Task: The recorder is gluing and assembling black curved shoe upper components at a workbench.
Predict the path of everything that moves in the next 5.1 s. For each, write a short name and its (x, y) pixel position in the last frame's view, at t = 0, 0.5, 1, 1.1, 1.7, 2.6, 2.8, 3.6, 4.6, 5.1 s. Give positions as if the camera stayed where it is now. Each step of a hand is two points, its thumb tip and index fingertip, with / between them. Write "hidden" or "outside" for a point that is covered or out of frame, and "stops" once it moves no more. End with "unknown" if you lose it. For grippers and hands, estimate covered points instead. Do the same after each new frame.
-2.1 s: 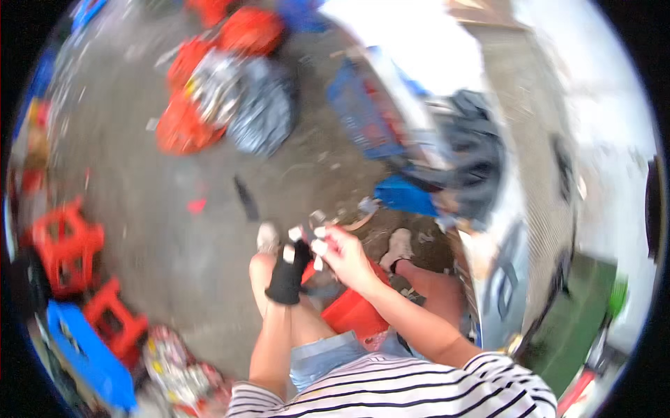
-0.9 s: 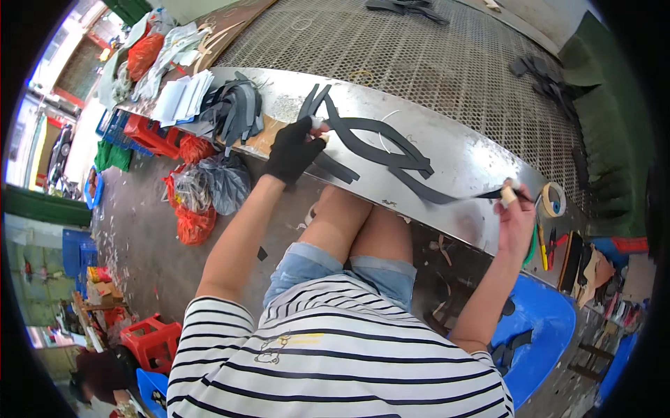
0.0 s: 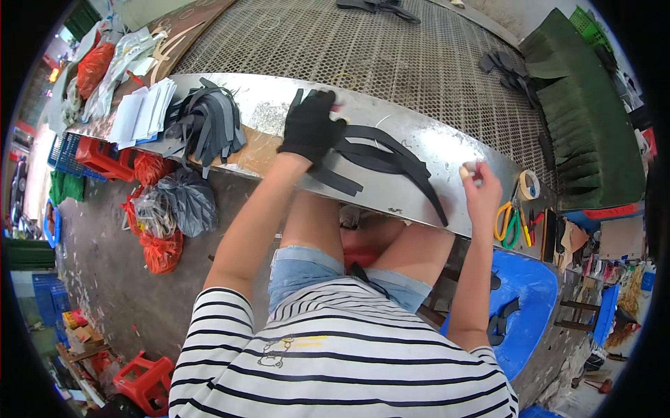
black curved strip: (377, 134) (377, 137) (406, 130) (406, 124) (427, 129) (416, 141) (417, 148) (426, 157) (402, 151) (402, 151)
black curved strip: hidden hidden hidden hidden hidden hidden hidden hidden (323, 10) (393, 128)
yellow-handled cutter: (524, 227) (524, 227) (524, 227) (524, 227) (524, 227) (524, 227) (528, 222) (465, 167) (531, 253) (490, 216)
left hand: (342, 122)/(336, 105) (355, 144)/(355, 131) (382, 118)/(390, 111) (387, 118)/(398, 112) (406, 120)/(411, 112) (432, 119)/(440, 131) (438, 124)/(444, 129) (434, 138)/(435, 132) (317, 20)/(318, 17) (424, 207)/(432, 192)
right hand: (462, 176)/(466, 169) (433, 127)/(439, 125) (458, 153)/(460, 139) (423, 134)/(428, 117) (451, 151)/(444, 144) (503, 205)/(503, 195) (526, 226)/(531, 218) (462, 174)/(466, 159) (561, 270)/(565, 250) (478, 214)/(483, 192)

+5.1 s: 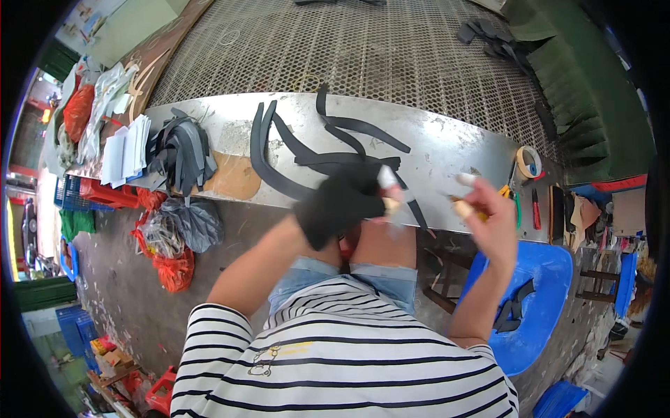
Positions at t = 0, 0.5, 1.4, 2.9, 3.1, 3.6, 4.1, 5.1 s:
black curved strip: (358, 148) (358, 148) (320, 197) (331, 181) stops
black curved strip: (356, 124) (356, 124) (349, 130) (364, 171) stops
yellow-handled cutter: (471, 209) (527, 212) stops
pair of black shoe panels: hidden hidden hidden outside outside outside (364, 90) (364, 90)
left hand: (389, 211)/(398, 193) (304, 150)/(304, 140) (322, 154)/(333, 115) (276, 76)/(275, 71) (286, 78)/(285, 71) (286, 80)/(286, 73) (293, 80)/(293, 76) (295, 82)/(294, 75)
right hand: (459, 206)/(463, 181) (435, 180)/(437, 163) (342, 215)/(344, 201) (387, 69)/(389, 57) (362, 10)/(367, 0) outside (380, 7)/outside (355, 6)/(358, 4)

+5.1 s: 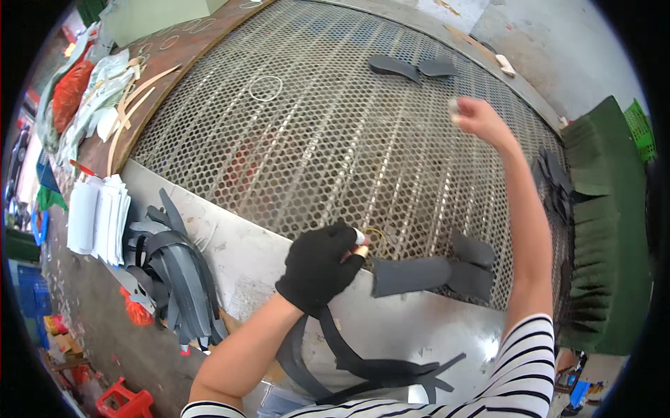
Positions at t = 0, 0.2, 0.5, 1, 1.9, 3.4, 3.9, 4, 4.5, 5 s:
black rounded shoe panel: (394, 67) (389, 67) (366, 95) (407, 285) (397, 308) (461, 390) (432, 369) (433, 359) (463, 384) (400, 369)
black rounded shoe panel: (438, 67) (438, 67) (438, 67) (437, 69) (428, 65) (473, 382) (447, 358) (448, 349) (472, 368) (513, 363)
left hand: (361, 251)/(363, 241) (356, 255)/(359, 244) (347, 248)/(342, 215) (376, 293)/(389, 268) (366, 308)/(381, 283) (441, 391)/(448, 354) (438, 365)/(426, 344) (433, 355)/(422, 337) (453, 387)/(464, 365) (392, 368)/(409, 328)
right hand: (453, 120)/(454, 114) (393, 76)/(392, 53) (387, 108)/(369, 80) (449, 85)/(454, 74) (436, 72)/(438, 67) (445, 406)/(468, 381) (429, 378)/(450, 354) (430, 368)/(451, 353) (434, 407)/(457, 379) (503, 385)/(501, 367)

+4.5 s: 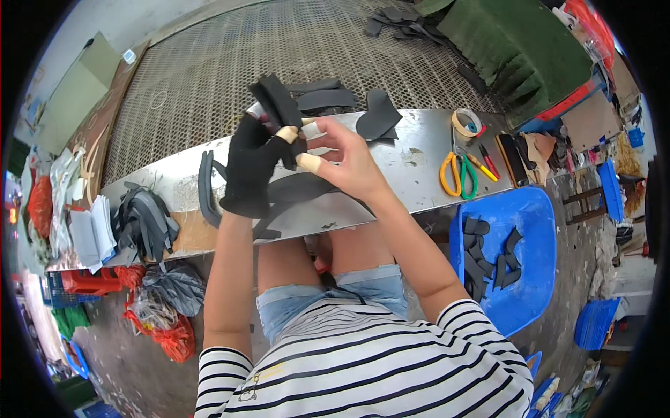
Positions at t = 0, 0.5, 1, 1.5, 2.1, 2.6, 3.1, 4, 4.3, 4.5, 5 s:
black curved strip: (304, 188) (304, 188) (296, 187) (290, 189) (272, 192) (312, 231) (314, 209) (365, 214) (348, 225) (347, 234) (326, 223)
black rounded shoe panel: (274, 113) (241, 141) (254, 131) (254, 131) (254, 131) (254, 131) (254, 131) (265, 120) (294, 181) (289, 196) (293, 216)
black rounded shoe panel: (287, 107) (339, 90) (305, 114) stops
left hand: (288, 129)/(281, 110) (227, 138)/(232, 116) (226, 122)/(225, 114) (261, 222)/(274, 217) (272, 209)/(277, 198) (321, 206)/(330, 204) (320, 229)/(328, 216) (262, 138)/(255, 133) (288, 176)/(283, 165) (285, 179)/(288, 175) (307, 207)/(306, 188)
right hand: (298, 161)/(308, 134) (355, 111)/(343, 104) (297, 192)/(301, 175) (289, 184)/(296, 170) (286, 184)/(293, 180) (319, 191)/(311, 185) (338, 164)/(328, 167) (363, 170)/(358, 169) (321, 190)/(319, 179) (335, 190)/(330, 181) (317, 171)/(315, 164)

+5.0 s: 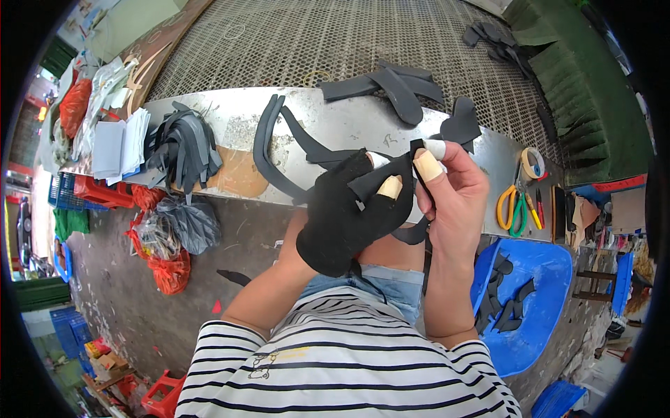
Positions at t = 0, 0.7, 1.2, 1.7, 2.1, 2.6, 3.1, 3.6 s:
black curved strip: (424, 214) (401, 159) (393, 172) (403, 181) (406, 181) (405, 177) (417, 192) (407, 188)
black rounded shoe panel: (385, 193) (371, 162) (351, 153) (376, 170) (385, 180) (384, 179) (396, 200) (387, 186)
left hand: (397, 189)/(400, 169) (361, 133)/(365, 130) (312, 120)/(319, 105) (350, 131)/(361, 120) (373, 152)/(383, 146) (375, 153)/(390, 157) (396, 179)/(405, 168) (389, 154)/(393, 165)
right hand: (424, 156)/(421, 148) (406, 169)/(406, 167) (410, 199)/(413, 194) (391, 211)/(411, 164) (410, 123)/(424, 99) (409, 180)/(407, 169) (420, 170)/(420, 170) (402, 181)/(399, 152)

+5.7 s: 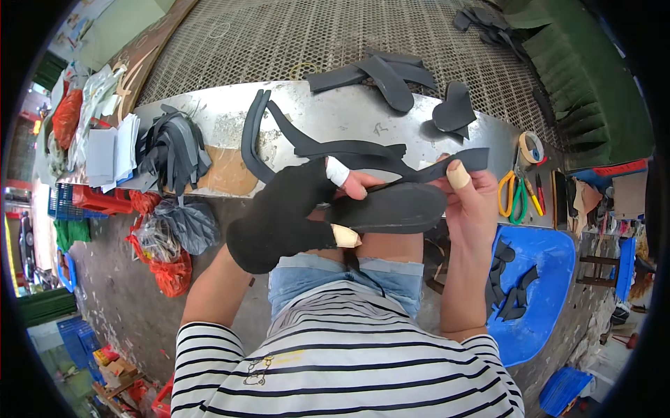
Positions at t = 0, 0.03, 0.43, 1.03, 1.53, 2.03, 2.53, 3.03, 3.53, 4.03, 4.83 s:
black curved strip: (419, 176) (419, 175) (434, 166) (413, 137) (405, 105) (355, 74) (341, 67) (332, 53) (417, 111) (380, 86) (411, 109)
black rounded shoe panel: (385, 208) (385, 207) (392, 196) (383, 205) (389, 173) (375, 134) (369, 128) (361, 118) (397, 153) (380, 148) (393, 158)
left hand: (355, 243)/(357, 195) (354, 244)/(355, 195) (370, 239)/(373, 171) (378, 187)/(382, 198) (387, 157)/(399, 163) (359, 111)/(388, 115) (349, 103)/(385, 108) (355, 102)/(386, 103) (380, 140)/(397, 164) (370, 129)/(384, 133) (390, 153)/(387, 153)
right hand: (452, 163)/(442, 160) (452, 165)/(445, 162) (453, 177)/(453, 161) (445, 151)/(438, 146) (435, 185)/(438, 172) (416, 177)/(414, 165) (422, 181)/(418, 174) (406, 166)/(407, 179) (374, 172)/(423, 100) (407, 148)/(398, 160) (406, 142)/(415, 141)

